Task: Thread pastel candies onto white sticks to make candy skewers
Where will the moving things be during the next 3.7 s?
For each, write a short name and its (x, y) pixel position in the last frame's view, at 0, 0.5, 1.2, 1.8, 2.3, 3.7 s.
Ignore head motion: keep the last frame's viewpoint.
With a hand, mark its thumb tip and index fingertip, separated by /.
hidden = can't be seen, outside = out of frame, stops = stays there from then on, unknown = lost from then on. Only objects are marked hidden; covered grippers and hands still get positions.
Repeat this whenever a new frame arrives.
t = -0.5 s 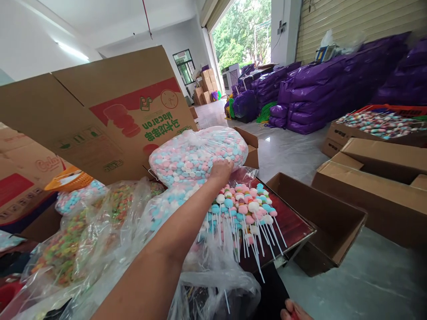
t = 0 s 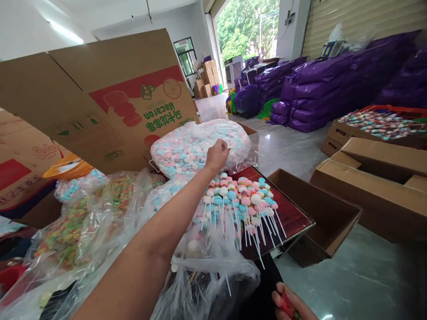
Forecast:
handful of colorful gummy candies: hidden outside (207, 304) (164, 291) (171, 283) (143, 303)
small clear plastic bag: (239, 161) (211, 179) (164, 236) (150, 259) (165, 279) (148, 291)
left hand: (228, 148)/(228, 147) (197, 165)/(188, 173) (161, 255)/(167, 217) (134, 269)/(141, 232) (148, 279)/(157, 237) (132, 251)/(137, 210)

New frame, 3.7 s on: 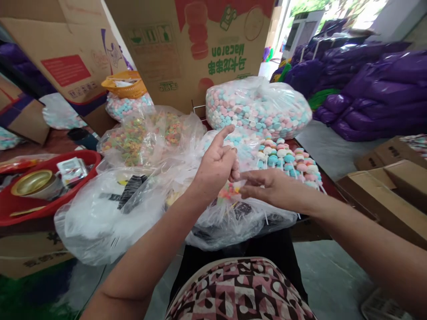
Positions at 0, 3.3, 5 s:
left hand: (235, 150)/(234, 125) (187, 150)/(214, 139) unknown
right hand: (239, 188)/(241, 192) (205, 165)/(196, 155) (167, 197)/(164, 169)

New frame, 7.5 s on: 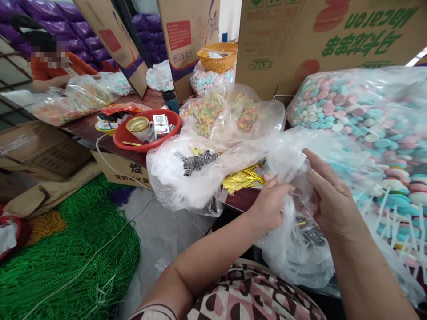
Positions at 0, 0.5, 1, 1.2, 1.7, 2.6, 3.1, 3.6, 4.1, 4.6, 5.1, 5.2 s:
large crumpled clear plastic bag: (299, 218) (314, 234) (315, 242) (312, 240) (315, 238) (307, 238) (304, 235) (304, 233) (298, 233) (303, 236) stops
bunch of gold twist ties: (243, 179) (243, 179) (243, 179) (243, 179) (243, 179) (245, 178) (235, 179) (260, 185) (260, 185) (260, 185) (241, 180) (241, 182)
right hand: (301, 171)/(301, 153) (312, 178)/(297, 172) (295, 189)/(274, 173) (291, 189)/(272, 182) (282, 183)/(268, 179) (279, 188)/(272, 184) (280, 186)/(274, 184) (277, 186)/(273, 184) (276, 181)/(269, 176) (284, 181)/(280, 177) (289, 180)/(285, 173) (289, 180)/(285, 173)

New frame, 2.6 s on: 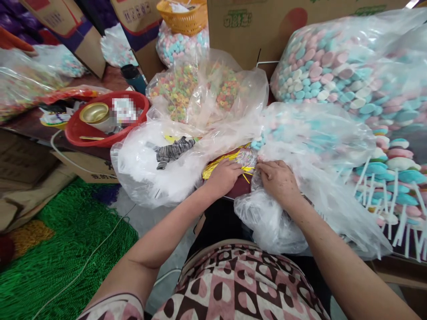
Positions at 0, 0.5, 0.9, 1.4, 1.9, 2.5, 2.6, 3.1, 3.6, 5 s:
bunch of gold twist ties: (223, 166) (214, 168) (241, 171) (241, 171) (241, 171) (218, 169) (217, 172) (236, 185) stops
left hand: (241, 173)/(244, 175) (253, 159)/(254, 156) (265, 149)/(271, 140) unknown
right hand: (262, 170)/(256, 167) (262, 169)/(257, 166) (259, 169)/(256, 168) (258, 164)/(252, 159) (266, 162)/(264, 158) (271, 161)/(268, 153) (272, 161)/(268, 153) (271, 161)/(267, 154) (273, 160)/(268, 154) (276, 168)/(269, 166)

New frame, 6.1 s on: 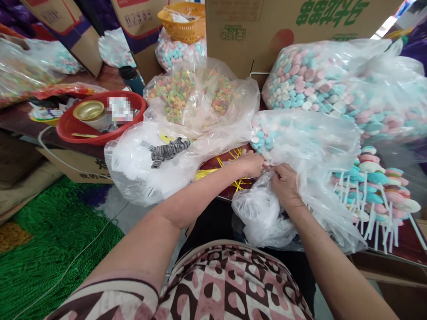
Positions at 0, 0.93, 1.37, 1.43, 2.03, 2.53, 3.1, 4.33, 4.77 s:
clear printed candy wrapper: hidden (250, 165) (249, 168) (248, 167) (247, 167) (252, 164) (268, 170) (355, 175) (341, 172)
left hand: (262, 173)/(260, 165) (239, 160)/(240, 161) (241, 166)/(243, 164) (240, 165)/(243, 162) (240, 155)/(241, 160) (250, 157)/(249, 161) (263, 177)/(249, 180) (347, 177)/(337, 178) (331, 172)/(326, 174)
right hand: (275, 174)/(269, 175) (275, 173)/(272, 176) (272, 175)/(262, 173) (271, 177)/(262, 174) (267, 180)/(266, 166) (270, 174)/(274, 159) (284, 170)/(283, 187) outside (366, 177)/(363, 171)

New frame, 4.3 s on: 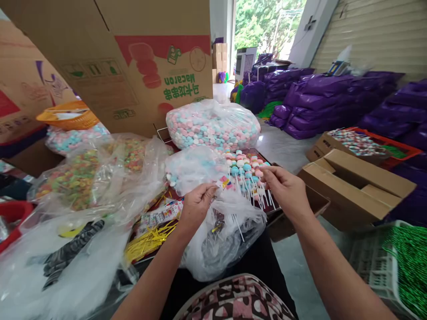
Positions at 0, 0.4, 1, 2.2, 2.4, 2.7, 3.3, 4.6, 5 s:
clear printed candy wrapper: (222, 184) (215, 187) (208, 191) (212, 199) (214, 203) (215, 207) (217, 201) (218, 208) (201, 197)
pastel candy skewer: hidden (243, 170) (234, 178) (243, 207) (241, 210) (236, 219) (226, 196) (229, 174) (240, 198)
left hand: (216, 189)/(219, 190) (208, 192)/(212, 191) (197, 195)/(205, 194) (203, 199)/(209, 197) (205, 202)/(211, 200) (207, 201)/(212, 200) (211, 202)/(213, 202) (198, 197)/(201, 201) (184, 197)/(189, 199)
right hand: (262, 171)/(256, 171) (242, 175)/(242, 171) (255, 193)/(254, 190) (275, 221)/(272, 215) (274, 221)/(270, 214) (266, 224)/(263, 214) (249, 215)/(245, 208) (233, 202)/(234, 204) (256, 220)/(254, 222)

